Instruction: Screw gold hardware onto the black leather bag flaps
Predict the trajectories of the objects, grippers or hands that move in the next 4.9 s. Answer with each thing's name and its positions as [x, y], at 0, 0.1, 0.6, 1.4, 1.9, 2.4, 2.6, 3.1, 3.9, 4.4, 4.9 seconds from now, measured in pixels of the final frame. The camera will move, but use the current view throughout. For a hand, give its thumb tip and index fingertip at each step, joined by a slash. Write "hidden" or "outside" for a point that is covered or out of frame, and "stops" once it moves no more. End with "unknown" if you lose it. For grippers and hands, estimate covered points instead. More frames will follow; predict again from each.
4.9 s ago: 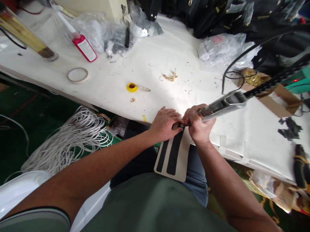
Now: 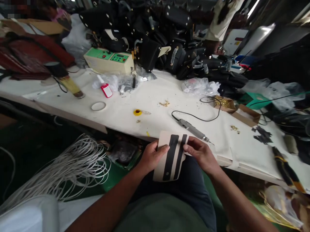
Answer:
beige and black leather bag flap: [170, 157] [167, 160] [141, 149] [126, 148] [126, 148] [134, 143] [139, 143] [149, 143] [150, 145] [162, 148] [181, 157]
small gold hardware fitting: [138, 121] [138, 121] [138, 121] [138, 122] [135, 121] [138, 136] [144, 138] [154, 141] [155, 142] hidden hidden
left hand: [169, 147]/[169, 146] [165, 150]/[164, 145] [140, 155]/[128, 144] [122, 149]/[126, 146] [122, 146]/[126, 142] [133, 148]/[135, 143] [138, 149]/[139, 144] [147, 153]/[149, 143] [150, 157]/[154, 143] [168, 166]/[161, 143] [179, 144]/[172, 128]
right hand: [186, 146]/[184, 140] [174, 148]/[173, 149] [143, 144]/[145, 148] [138, 122]/[138, 122] [133, 124]/[136, 123] [137, 139]/[140, 139] [142, 141]/[145, 142] [155, 144]/[155, 146] [155, 144]/[155, 147] [161, 147]/[163, 149] [188, 138]/[185, 144]

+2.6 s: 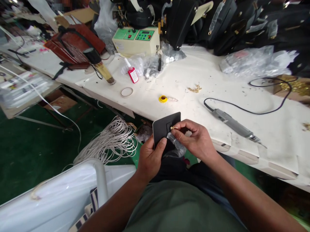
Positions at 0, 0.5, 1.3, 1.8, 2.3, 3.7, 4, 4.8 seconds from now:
beige and black leather bag flap: [167, 132] [178, 134] [180, 137] [194, 143] [217, 155] [211, 156] [210, 154] [207, 153]
small gold hardware fitting: [173, 128] [185, 133] [186, 135] hidden hidden hidden hidden hidden
left hand: [166, 139]/[165, 132] [176, 145]/[178, 134] [180, 150]/[186, 136] [200, 163]/[194, 136] [215, 139]/[207, 118] [215, 135]/[214, 132] [215, 135]/[213, 123] [214, 129]/[216, 127]
right hand: [171, 131]/[174, 133] [187, 136]/[186, 139] [187, 136]/[187, 139] [195, 142]/[195, 143] [231, 134]/[223, 141] [217, 134]/[223, 134] [218, 134]/[222, 133] [219, 132]/[224, 132]

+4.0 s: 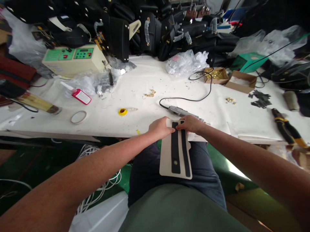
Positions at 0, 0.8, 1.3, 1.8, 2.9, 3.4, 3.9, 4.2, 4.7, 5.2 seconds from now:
beige and black leather bag flap: [176, 149] [173, 150] [174, 148] [175, 143] [177, 132] [178, 131] [177, 135] [176, 139] stops
right hand: [177, 129]/[179, 127] [176, 127]/[180, 126] [185, 119]/[185, 115] [237, 99]/[232, 96] [248, 80]/[246, 80] unknown

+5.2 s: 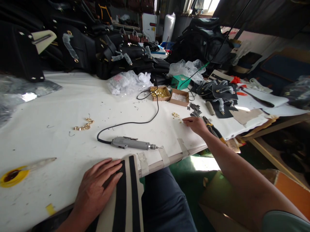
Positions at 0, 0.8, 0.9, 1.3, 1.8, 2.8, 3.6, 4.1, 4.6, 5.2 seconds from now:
right hand: [185, 121]/[183, 121] [181, 122]/[181, 122] [181, 123]/[182, 122] [182, 123]/[181, 123] [181, 123]/[179, 124] [181, 121]/[180, 123] [186, 118]/[184, 118] [187, 125]/[187, 126] [181, 118]/[182, 120] [178, 115]/[181, 116]

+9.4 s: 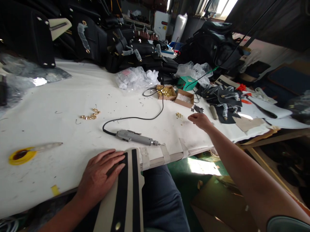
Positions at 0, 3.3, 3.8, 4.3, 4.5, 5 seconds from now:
beige and black leather bag flap: [125, 193] hidden [125, 206] [125, 208] stops

